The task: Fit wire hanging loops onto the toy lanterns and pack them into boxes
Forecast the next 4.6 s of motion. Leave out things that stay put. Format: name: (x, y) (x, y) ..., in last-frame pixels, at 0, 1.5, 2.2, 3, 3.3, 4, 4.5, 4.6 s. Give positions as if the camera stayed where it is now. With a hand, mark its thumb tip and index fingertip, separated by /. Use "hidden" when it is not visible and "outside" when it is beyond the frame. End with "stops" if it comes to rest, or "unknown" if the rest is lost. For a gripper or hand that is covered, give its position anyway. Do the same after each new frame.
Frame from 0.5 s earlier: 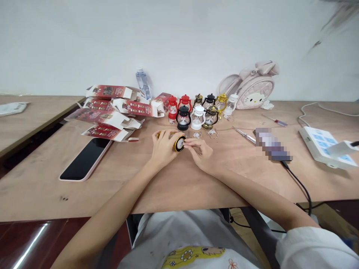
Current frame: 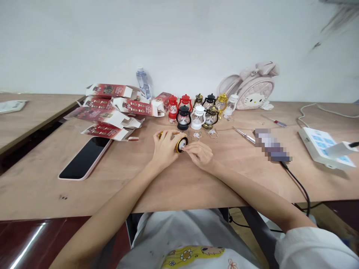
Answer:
gold toy lantern: (177, 143) (179, 145) (177, 139) (174, 133) (175, 134) (161, 127) (157, 128) (158, 127)
right hand: (188, 150)/(186, 155) (189, 152)/(189, 159) (182, 142)/(177, 132) (190, 135)/(186, 131) (190, 138)/(190, 136) (189, 138)/(187, 137) (171, 151)/(163, 151) (167, 152)/(160, 156)

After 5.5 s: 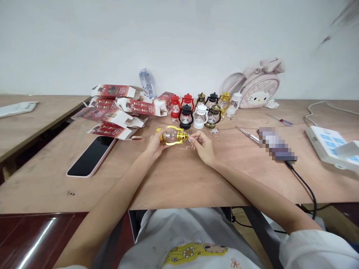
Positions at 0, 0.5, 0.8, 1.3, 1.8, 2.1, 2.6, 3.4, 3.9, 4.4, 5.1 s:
gold toy lantern: (173, 136) (175, 137) (175, 137) (175, 138) (175, 137) (175, 137) (175, 137) (178, 136) (179, 137) stops
left hand: (168, 128)/(169, 129) (170, 129)/(171, 130) (170, 130)/(171, 130) (170, 130)/(173, 131) (170, 130)/(173, 131) (170, 129)/(173, 131) (169, 128)/(171, 129) (174, 130)/(169, 128) (177, 131)/(170, 132) (177, 130)/(172, 132) (176, 131)/(176, 132)
right hand: (190, 137)/(191, 139) (194, 134)/(194, 136) (194, 134)/(194, 137) (194, 135)/(194, 136) (193, 136)/(193, 138) (193, 136)/(193, 138) (193, 135)/(194, 138) (197, 136)/(196, 139) (198, 139)/(194, 138) stops

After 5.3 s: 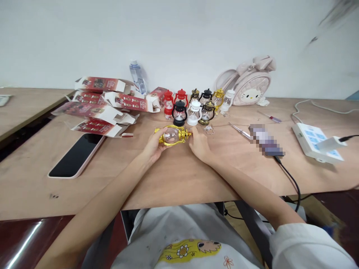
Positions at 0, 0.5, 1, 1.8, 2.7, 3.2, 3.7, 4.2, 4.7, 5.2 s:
gold toy lantern: (173, 135) (174, 135) (171, 131) (182, 132) (183, 144) (190, 136) (193, 131) stops
red cardboard lantern box: (97, 129) (97, 129) (97, 129) (97, 129) (97, 129) (94, 129) (97, 130) (169, 139) (169, 128) (131, 109)
left hand: (168, 129)/(170, 129) (169, 127)/(169, 128) (173, 131)/(162, 125) (180, 134)/(174, 132) (136, 127)/(135, 117) (134, 123)/(136, 117) (134, 113)/(139, 111) (194, 175)/(200, 184) (141, 121)/(131, 113) (153, 121)/(118, 98)
right hand: (194, 137)/(189, 134) (193, 134)/(188, 132) (187, 134)/(184, 132) (188, 133)/(196, 116) (183, 142)/(180, 130) (185, 143)/(186, 129) (177, 157)/(170, 150) unknown

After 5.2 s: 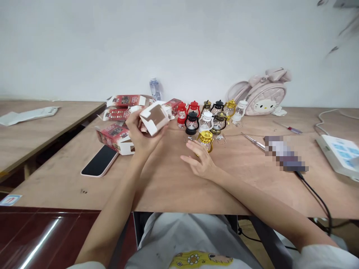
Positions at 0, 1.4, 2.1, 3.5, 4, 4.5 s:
red cardboard lantern box: (153, 120) (180, 141) (182, 144) (179, 138) (181, 138) (182, 140)
left hand: (169, 129)/(143, 110) (184, 149)/(184, 146) (184, 149)/(188, 147) (187, 152)/(185, 150) (187, 152)/(188, 147) (187, 149)/(186, 136)
right hand: (191, 158)/(179, 159) (197, 149)/(193, 150) (195, 157)/(189, 160) (190, 149)/(196, 156) stops

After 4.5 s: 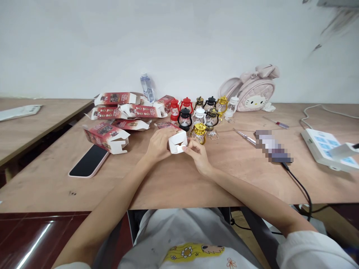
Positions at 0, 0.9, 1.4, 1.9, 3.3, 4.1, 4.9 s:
red cardboard lantern box: (173, 137) (171, 135) (172, 135) (172, 134) (173, 134) (176, 135) (170, 125)
left hand: (180, 146)/(178, 133) (178, 145)/(178, 132) (179, 145)/(180, 134) (180, 147)/(182, 137) (180, 146)/(184, 137) (184, 152)/(184, 139) (179, 140)/(166, 124)
right hand: (182, 146)/(189, 153) (183, 146)/(183, 148) (182, 146)/(182, 149) (181, 146)/(182, 149) (182, 145)/(183, 150) (185, 147)/(191, 138) (182, 160)/(173, 159)

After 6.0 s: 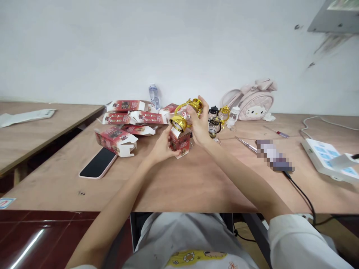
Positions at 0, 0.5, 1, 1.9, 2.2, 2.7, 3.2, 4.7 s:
gold toy lantern: (186, 115) (188, 118) (182, 128) (182, 137) hidden hidden hidden hidden
red cardboard lantern box: (181, 140) (181, 141) (181, 143) (181, 143) (181, 143) (181, 144) (196, 69) (191, 103)
left hand: (182, 151)/(175, 123) (183, 153)/(174, 126) (183, 151)/(171, 128) (180, 151)/(179, 130) (182, 151)/(178, 130) (181, 151)/(180, 131) (174, 143)/(170, 133) (175, 148)/(174, 146)
right hand: (181, 108)/(192, 92) (184, 115)/(197, 97) (177, 131)/(174, 123) (177, 131)/(175, 119) (182, 128)/(177, 126) (182, 145)/(179, 138) (193, 81)/(206, 55) (186, 102)/(188, 92)

